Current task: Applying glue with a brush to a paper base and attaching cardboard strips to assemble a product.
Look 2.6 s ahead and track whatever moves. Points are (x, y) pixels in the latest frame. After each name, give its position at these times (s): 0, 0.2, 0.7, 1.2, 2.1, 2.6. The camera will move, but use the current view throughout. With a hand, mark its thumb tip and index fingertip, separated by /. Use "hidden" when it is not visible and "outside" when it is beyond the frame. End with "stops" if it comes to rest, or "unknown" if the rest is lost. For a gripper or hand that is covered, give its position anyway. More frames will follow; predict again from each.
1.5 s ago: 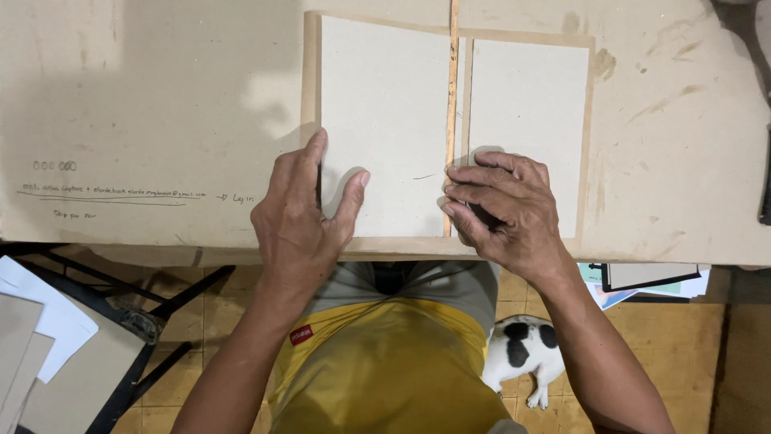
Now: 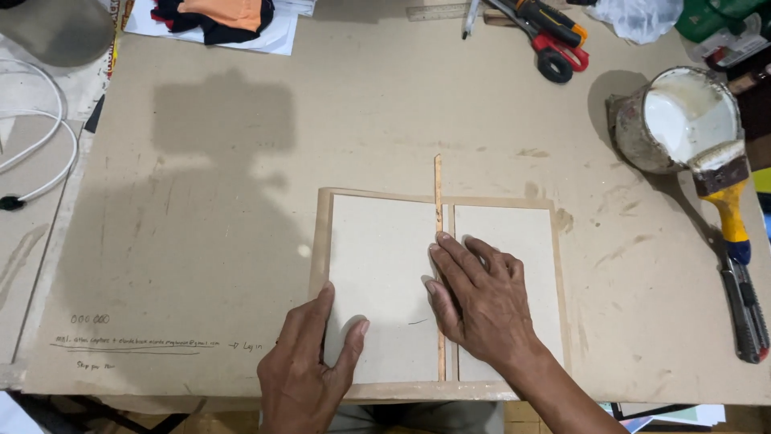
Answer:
left hand: (360, 327)/(330, 289) (361, 328)/(331, 291) (353, 321)/(326, 287) (336, 334)/(334, 289) (337, 333)/(339, 289) (345, 332)/(336, 288)
right hand: (430, 284)/(432, 249) (429, 284)/(431, 249) (430, 287)/(418, 250) (428, 289)/(420, 255) (429, 287)/(435, 240) (425, 275)/(420, 229)

